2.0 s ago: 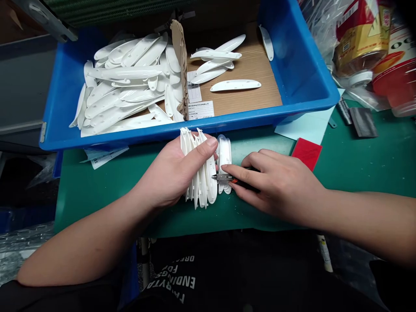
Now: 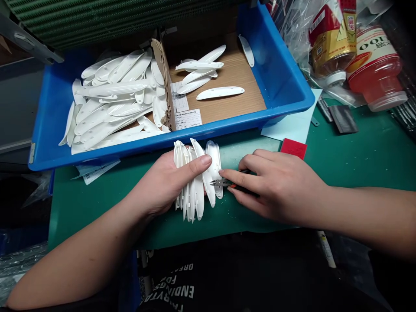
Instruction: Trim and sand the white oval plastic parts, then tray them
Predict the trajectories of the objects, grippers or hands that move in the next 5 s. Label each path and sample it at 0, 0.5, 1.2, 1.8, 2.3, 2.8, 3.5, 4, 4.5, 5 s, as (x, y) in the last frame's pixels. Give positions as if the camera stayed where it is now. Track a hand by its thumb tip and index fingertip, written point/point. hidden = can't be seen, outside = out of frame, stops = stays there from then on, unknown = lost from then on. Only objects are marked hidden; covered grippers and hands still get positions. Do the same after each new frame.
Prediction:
small side cutters with black and orange handles: (228, 183) (227, 185) (228, 183) (226, 186) (231, 166) (221, 184) (219, 186) (219, 188) (223, 173) (226, 172)
bunch of white oval plastic parts: (192, 180) (191, 181) (188, 182) (190, 182) (181, 175) (182, 176) (186, 177) (188, 179) (185, 173) (166, 174)
left hand: (214, 159)/(212, 163) (215, 163)/(212, 170) (210, 159)/(208, 171) (213, 161)/(211, 168) (204, 163)/(202, 158) (202, 149)/(202, 148) (209, 150)/(207, 150) (212, 151)/(210, 152) (204, 154)/(203, 154) (188, 141)/(186, 146)
right hand: (234, 189)/(224, 176) (233, 190)/(223, 177) (231, 189)/(220, 174) (230, 193)/(220, 179) (235, 174)/(224, 160) (224, 191)/(215, 176) (226, 191)/(215, 176) (226, 191)/(219, 181) (227, 181)/(219, 168) (225, 182)/(218, 168)

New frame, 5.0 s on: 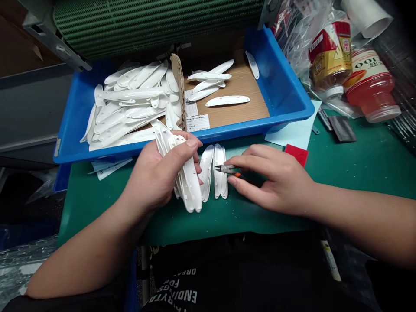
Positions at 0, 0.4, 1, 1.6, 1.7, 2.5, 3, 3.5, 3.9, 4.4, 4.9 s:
small side cutters with black and orange handles: (233, 171) (224, 194) (233, 191) (247, 160) (245, 162) (218, 186) (219, 186) (221, 179) (224, 174) (215, 187) (216, 188)
bunch of white oval plastic parts: (181, 169) (190, 172) (203, 175) (182, 153) (186, 157) (185, 172) stops
left hand: (202, 139)/(198, 145) (198, 136)/(195, 140) (219, 159)/(217, 154) (198, 133)/(202, 145) (206, 145)/(205, 155) (204, 166)/(203, 168) (207, 166)/(204, 169) (209, 165)/(207, 169) (206, 167)/(200, 171) (204, 163)/(198, 167) (206, 163)/(199, 166)
right hand: (232, 179)/(226, 167) (209, 218)/(215, 195) (215, 206)/(226, 196) (242, 178)/(246, 161) (245, 177)/(241, 163) (225, 194)/(214, 179) (225, 193)/(214, 179) (225, 188)/(217, 175) (225, 182)/(217, 168) (221, 195)/(212, 181) (221, 198)/(212, 183)

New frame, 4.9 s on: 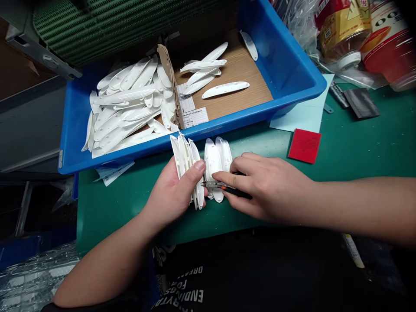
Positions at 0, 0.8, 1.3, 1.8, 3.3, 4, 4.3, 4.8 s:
small side cutters with black and orange handles: (220, 185) (221, 186) (226, 170) (219, 186) (227, 173) (221, 180) stops
left hand: (207, 159)/(201, 164) (207, 159)/(203, 166) (206, 157)/(206, 158) (202, 154)/(199, 164) (209, 158)/(205, 168) (202, 159)/(203, 160) (200, 158)/(204, 155) (203, 159)/(204, 157)
right hand: (227, 194)/(216, 180) (225, 194)/(217, 181) (229, 180)/(218, 164) (226, 193)/(215, 178) (231, 182)/(220, 169) (228, 189)/(215, 171) (224, 190)/(214, 173) (225, 188)/(217, 172)

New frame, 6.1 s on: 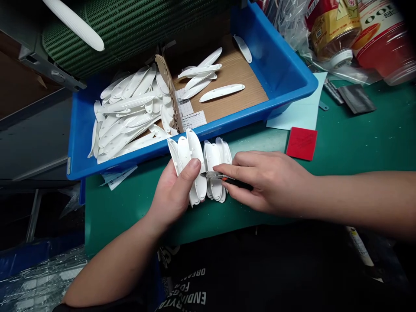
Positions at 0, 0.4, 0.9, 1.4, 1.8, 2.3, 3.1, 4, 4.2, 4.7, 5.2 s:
small side cutters with black and orange handles: (221, 176) (223, 176) (229, 160) (225, 169) (227, 175) (220, 183) (215, 188) (215, 184) (207, 186) stops
bunch of white oval plastic parts: (188, 167) (189, 167) (190, 167) (188, 171) (182, 174) (186, 172) (187, 171) (173, 169) (181, 173) (184, 175) (185, 176)
left hand: (199, 158)/(203, 154) (205, 159)/(200, 157) (209, 157)/(203, 160) (202, 166)/(197, 161) (193, 163)/(186, 166) (200, 164)/(190, 165) (198, 164)/(188, 168) (179, 151)/(185, 166) (184, 154)/(193, 170) (188, 157)/(195, 174) (191, 158)/(197, 177)
right hand: (226, 184)/(215, 171) (228, 183)/(220, 168) (233, 169)/(222, 156) (231, 177)/(219, 161) (231, 183)/(219, 170) (228, 191)/(215, 176) (224, 193)/(215, 181) (220, 192)/(208, 177) (216, 194)/(200, 174) (213, 195)/(199, 173) (213, 196)/(199, 176)

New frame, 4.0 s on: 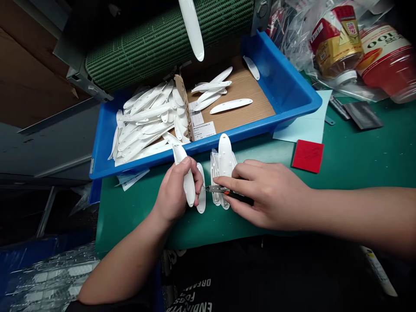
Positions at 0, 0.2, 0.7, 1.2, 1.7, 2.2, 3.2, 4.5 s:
small side cutters with black and orange handles: (223, 190) (215, 191) (213, 192) (213, 193) (224, 181) (219, 187) (226, 184) hidden
bunch of white oval plastic parts: (185, 173) (192, 178) (194, 180) (196, 180) (197, 176) (191, 177) (197, 179) (234, 161)
left hand: (191, 158)/(196, 172) (196, 160)/(202, 175) (199, 163)/(204, 179) (202, 164)/(206, 182) (198, 160)/(201, 171) (190, 161)/(202, 173) (199, 166)/(204, 176) (250, 177)/(229, 162)
right hand: (227, 197)/(216, 183) (224, 199)/(209, 180) (221, 200)/(208, 179) (221, 201)/(208, 181) (229, 190)/(217, 174) (224, 196)/(211, 178) (231, 191)/(218, 174) unknown

